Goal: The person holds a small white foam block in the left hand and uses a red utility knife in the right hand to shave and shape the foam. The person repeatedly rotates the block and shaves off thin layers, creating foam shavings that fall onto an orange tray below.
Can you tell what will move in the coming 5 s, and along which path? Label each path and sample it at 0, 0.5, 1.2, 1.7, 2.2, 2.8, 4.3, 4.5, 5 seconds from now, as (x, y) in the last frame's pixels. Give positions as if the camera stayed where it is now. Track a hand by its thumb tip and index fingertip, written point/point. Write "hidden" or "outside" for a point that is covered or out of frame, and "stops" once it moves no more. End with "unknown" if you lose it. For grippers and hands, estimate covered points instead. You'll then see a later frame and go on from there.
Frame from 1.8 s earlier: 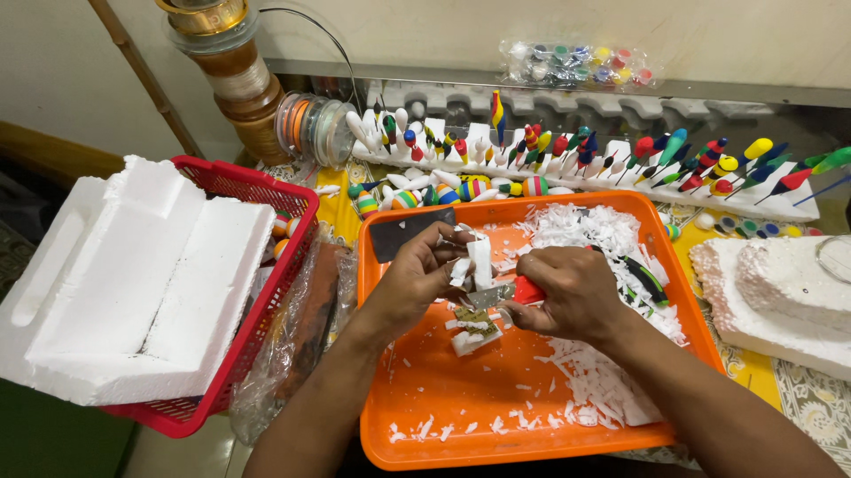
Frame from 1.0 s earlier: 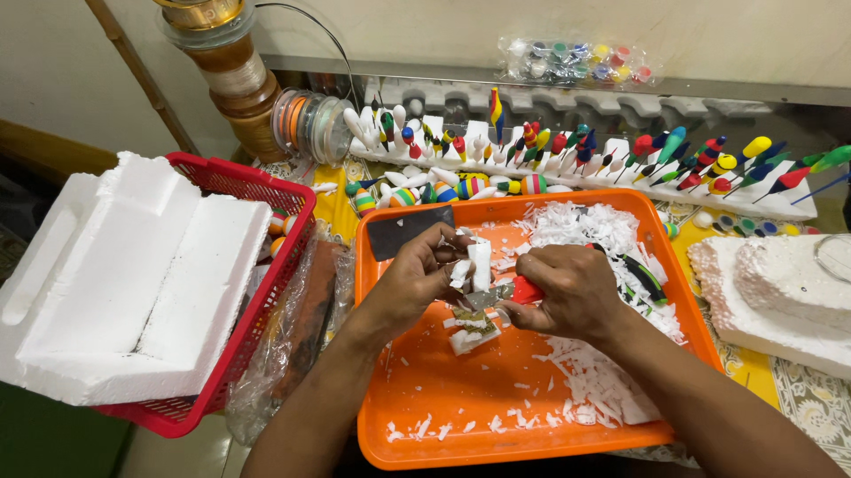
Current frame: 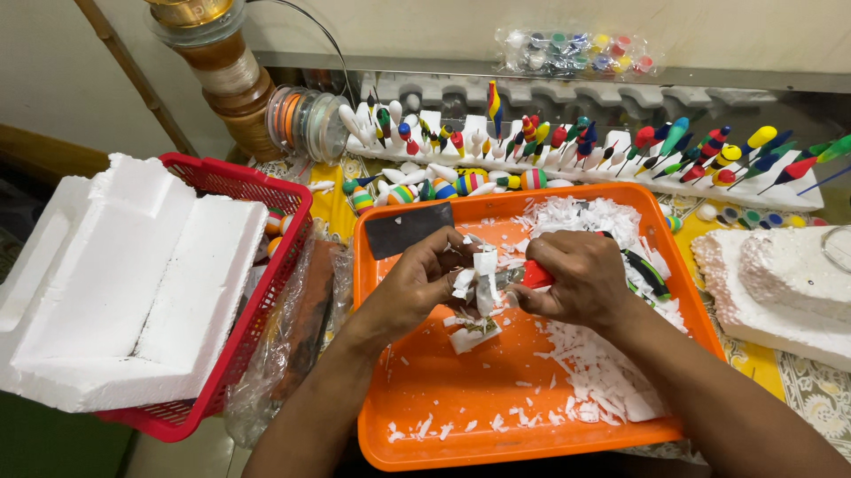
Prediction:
red utility knife: (533, 274) (556, 248) (524, 282) (530, 278) (530, 276) (531, 278) (527, 284) stops
right hand: (511, 291)/(538, 268) (538, 261)/(558, 252) (502, 300)/(527, 277) (506, 294)/(528, 275) (508, 295)/(527, 272) (508, 295)/(530, 275) (504, 303)/(532, 278) stops

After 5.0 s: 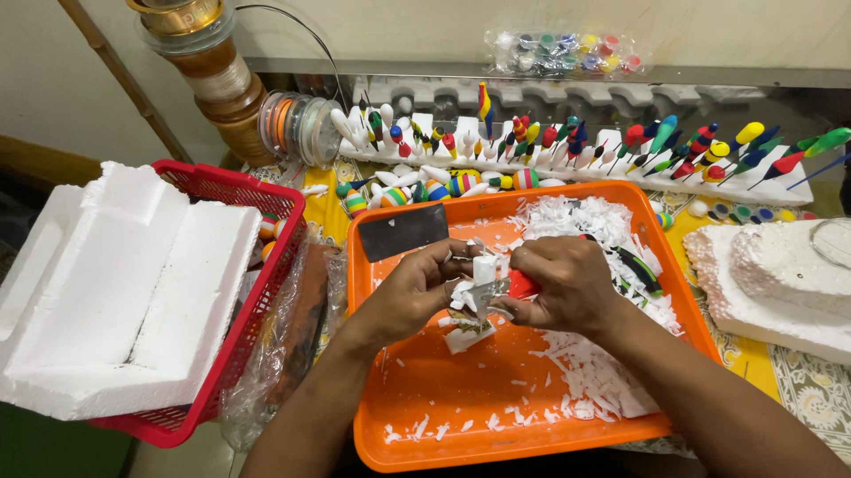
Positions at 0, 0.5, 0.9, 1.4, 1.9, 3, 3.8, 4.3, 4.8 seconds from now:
small white foam block on a thin stick: (484, 276) (485, 284) (481, 279) (469, 265) (469, 259) (474, 267) (471, 262) (471, 267) (474, 271)
red utility knife: (519, 284) (532, 269) (556, 242) (518, 293) (515, 289) (519, 283) (519, 285) (524, 276) (530, 265)
left hand: (468, 282)/(485, 255) (470, 285)/(488, 258) (464, 283)/(480, 254) (460, 266)/(463, 242) (459, 261)/(465, 232) (463, 273)/(473, 245) (460, 263)/(463, 240) (463, 268)/(469, 245) (465, 271)/(468, 252)
right hand: (496, 303)/(521, 277) (507, 287)/(535, 266) (536, 252)/(552, 244) (497, 313)/(523, 286) (492, 303)/(525, 281) (496, 298)/(527, 277) (498, 304)/(527, 281) (501, 293)/(529, 271) (506, 281)/(535, 261)

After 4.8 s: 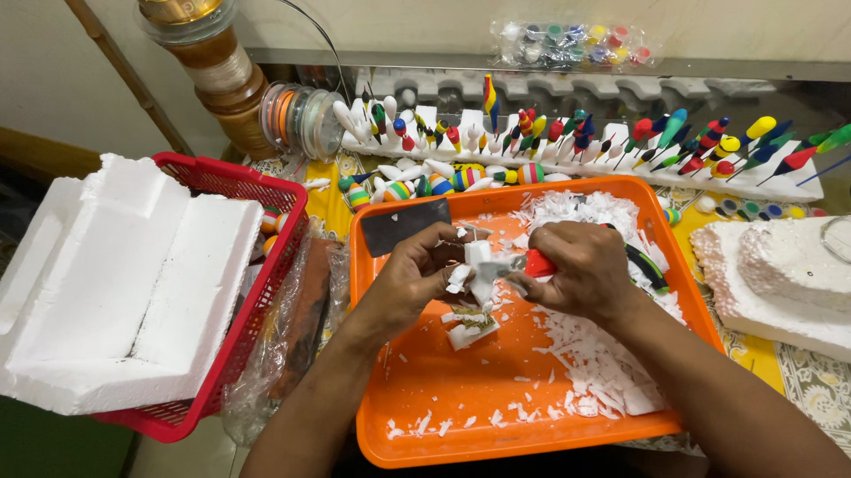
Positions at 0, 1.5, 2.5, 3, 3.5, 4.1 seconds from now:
small white foam block on a thin stick: (479, 268) (480, 274) (480, 271) (474, 259) (475, 244) (473, 245)
red utility knife: (535, 263) (533, 272) (533, 270) (568, 229) (540, 261) (562, 243)
left hand: (470, 268)/(472, 249) (469, 269)/(477, 253) (469, 266)/(475, 252) (461, 252)/(465, 230) (461, 253)/(459, 228) (457, 262)/(449, 242)
right hand: (510, 279)/(540, 258) (511, 289)/(538, 269) (510, 289)/(537, 265) (546, 235)/(563, 228) (521, 268)/(520, 257) (534, 247)/(526, 241)

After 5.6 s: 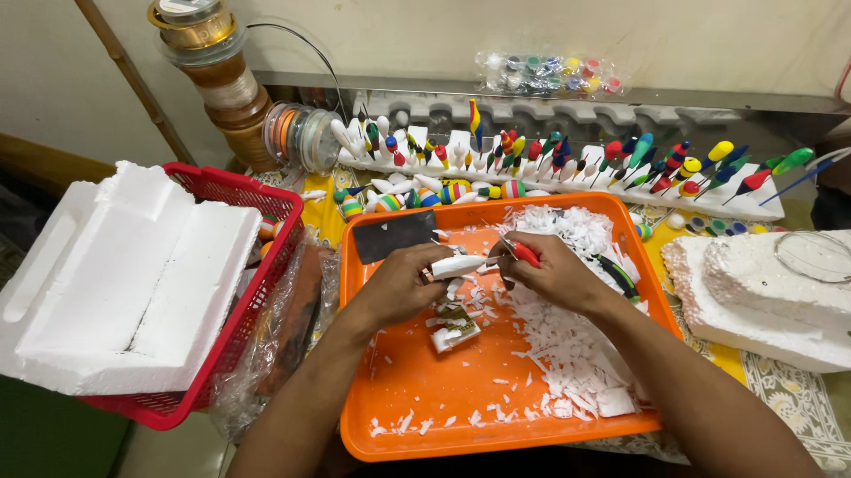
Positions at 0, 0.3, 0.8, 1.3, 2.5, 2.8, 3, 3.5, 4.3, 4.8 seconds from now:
small white foam block on a thin stick: (457, 266) (460, 268) (456, 268) (445, 246) (467, 277) (469, 290) (459, 273) stops
red utility knife: (524, 254) (520, 254) (523, 249) (512, 250) (507, 270) (507, 272) (512, 267) (492, 301) stops
left hand: (441, 285)/(463, 263) (454, 287)/(467, 255) (449, 282)/(456, 260) (444, 260)/(442, 235) (435, 251)/(450, 260) (457, 297)/(461, 268) (447, 281)/(459, 237) (441, 266)/(453, 231) (444, 272)/(452, 247) (447, 274)/(453, 251)
right hand: (499, 267)/(498, 272) (495, 264)/(500, 274) (500, 266)/(497, 241) (500, 265)/(494, 250) (483, 291)/(477, 267) (486, 288)/(474, 261) (494, 286)/(493, 246) (472, 315)/(491, 292) (471, 313)/(501, 299) (467, 311)/(499, 296)

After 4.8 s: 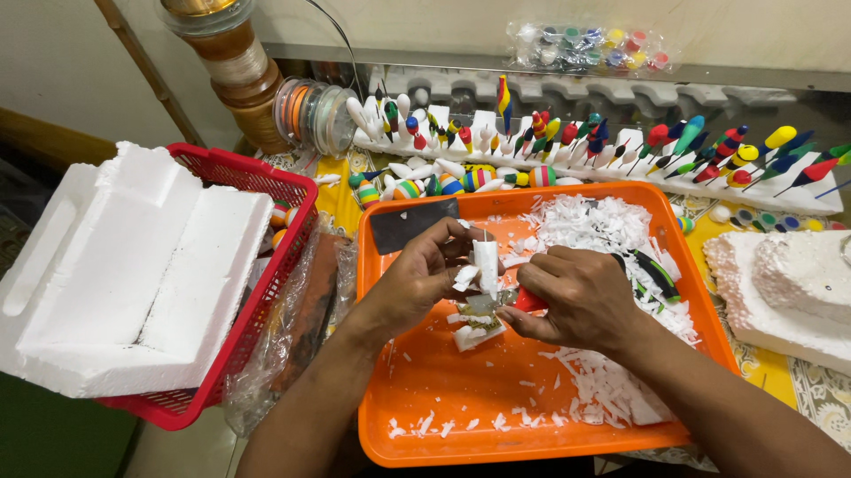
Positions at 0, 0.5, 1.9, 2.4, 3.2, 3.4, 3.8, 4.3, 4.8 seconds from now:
red utility knife: (527, 299) (535, 290) (530, 293) (550, 269) (530, 296) (545, 278) (532, 296) (525, 300) (530, 294)
right hand: (498, 310)/(532, 294) (512, 300)/(542, 287) (505, 305)/(540, 291) (527, 284)/(556, 272) (502, 308)/(538, 295) (523, 295)/(554, 280) (509, 308)/(541, 292) (499, 313)/(533, 298) (506, 305)/(539, 289)

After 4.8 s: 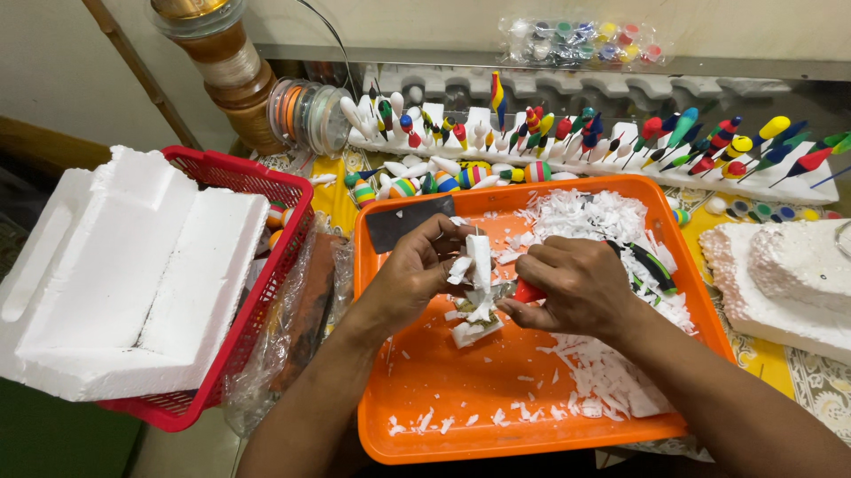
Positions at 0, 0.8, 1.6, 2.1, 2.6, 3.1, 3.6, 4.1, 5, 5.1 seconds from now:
red utility knife: (524, 291) (545, 265) (523, 296) (524, 293) (528, 286) (543, 276) (523, 295) (528, 288) (536, 275) (550, 261)
right hand: (500, 303)/(533, 286) (523, 279)/(552, 266) (498, 310)/(534, 291) (499, 304)/(534, 289) (503, 300)/(533, 284) (520, 294)/(548, 276) (497, 307)/(532, 289) (502, 298)/(538, 283) (512, 288)/(544, 272) (528, 273)/(558, 259)

